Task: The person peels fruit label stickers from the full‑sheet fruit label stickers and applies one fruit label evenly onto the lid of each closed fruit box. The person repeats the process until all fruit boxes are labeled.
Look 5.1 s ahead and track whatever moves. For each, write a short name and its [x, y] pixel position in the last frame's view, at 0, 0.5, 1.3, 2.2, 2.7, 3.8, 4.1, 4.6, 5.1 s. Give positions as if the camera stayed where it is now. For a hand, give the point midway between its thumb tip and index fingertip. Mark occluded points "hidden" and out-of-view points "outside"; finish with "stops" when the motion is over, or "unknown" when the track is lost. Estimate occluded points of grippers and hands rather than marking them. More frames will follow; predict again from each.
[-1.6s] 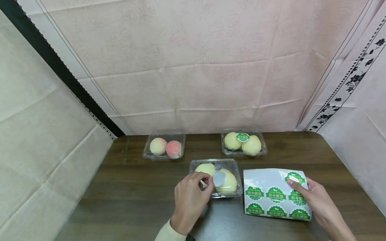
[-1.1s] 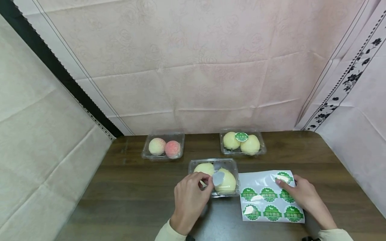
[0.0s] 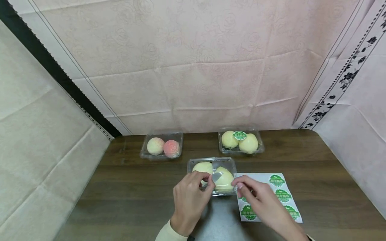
left hand: [209, 179] [211, 181] [216, 182] [210, 184] [207, 182] [205, 179] [203, 180] [201, 177] [201, 175]
right hand: [233, 185] [214, 188] [218, 187] [226, 188] [226, 187] [224, 177] [222, 177] stops

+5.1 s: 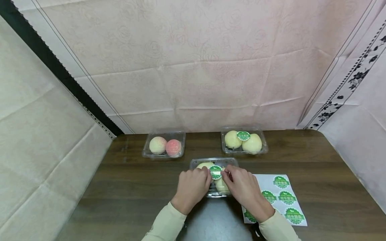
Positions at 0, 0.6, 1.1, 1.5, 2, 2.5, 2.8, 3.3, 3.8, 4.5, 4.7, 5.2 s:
left hand: [204, 176] [203, 176] [200, 167] [200, 165] [198, 165] [199, 165] [200, 165] [193, 163] [200, 168] [222, 184] [222, 182] [216, 180]
right hand: [223, 176] [224, 174] [234, 167] [230, 165] [229, 164] [227, 164] [227, 163] [234, 161] [229, 167] [208, 178] [207, 175] [216, 170]

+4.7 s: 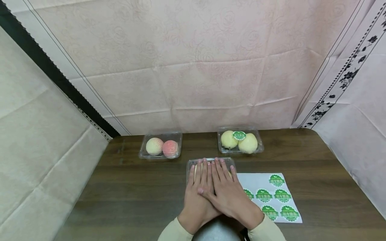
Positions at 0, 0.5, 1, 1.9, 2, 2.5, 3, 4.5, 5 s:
round green fruit label: [212, 173] [212, 173] [212, 173] [212, 173] [212, 173] [210, 171] [203, 165] [199, 157] [200, 155]
clear box of two yellow fruits: [212, 177] [212, 177] [212, 177] [212, 177] [212, 177] [210, 176] [204, 170] [199, 162] [200, 159]
left hand: [219, 181] [213, 179] [203, 177] [191, 186] [191, 188] [189, 186] [183, 179] [179, 170] [181, 167]
right hand: [203, 175] [213, 169] [228, 163] [238, 176] [237, 177] [233, 177] [224, 171] [220, 163] [220, 162]

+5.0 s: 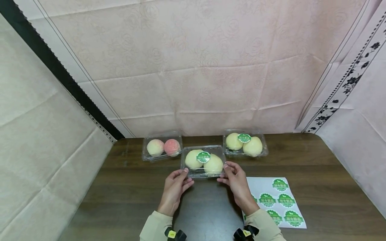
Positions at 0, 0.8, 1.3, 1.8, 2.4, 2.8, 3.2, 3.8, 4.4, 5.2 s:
round green fruit label: [203, 157] [206, 154] [206, 150] [205, 146] [205, 143] stops
clear box of two yellow fruits: [203, 161] [206, 158] [206, 154] [205, 150] [205, 147] stops
left hand: [184, 170] [185, 167] [186, 166] [187, 163] [187, 159] [187, 156] [187, 157] [168, 156] [161, 155] [157, 163]
right hand: [223, 165] [226, 163] [224, 164] [221, 161] [220, 158] [220, 156] [220, 156] [196, 167] [176, 164] [176, 161]

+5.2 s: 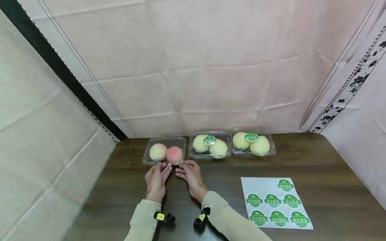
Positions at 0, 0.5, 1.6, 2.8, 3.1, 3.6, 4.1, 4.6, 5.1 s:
clear box of two pink peaches: [165, 152] [165, 159] [166, 173] [168, 183] [169, 185] [177, 187] [185, 189] [193, 190] [202, 192]
left hand: [161, 163] [160, 170] [142, 181] [143, 192] [145, 193] [152, 197] [160, 200] [167, 201] [177, 205]
right hand: [180, 162] [180, 168] [182, 183] [191, 173] [191, 175] [199, 177] [207, 178] [216, 179] [225, 179]

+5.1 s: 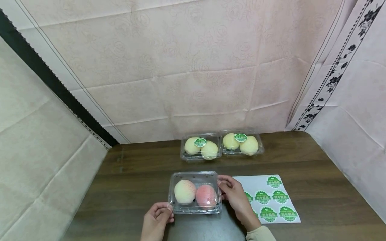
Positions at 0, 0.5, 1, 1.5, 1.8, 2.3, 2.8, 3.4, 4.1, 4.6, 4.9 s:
clear box of two pink peaches: [195, 193] [201, 194] stops
left hand: [170, 207] [176, 208] [178, 210] [179, 210] [179, 209] [178, 210] [178, 210] [175, 200] [238, 187] [246, 189] [239, 187]
right hand: [217, 179] [223, 180] [226, 180] [242, 182] [247, 192] [251, 198] [251, 198] [250, 193] [254, 190] [252, 194] [278, 178]

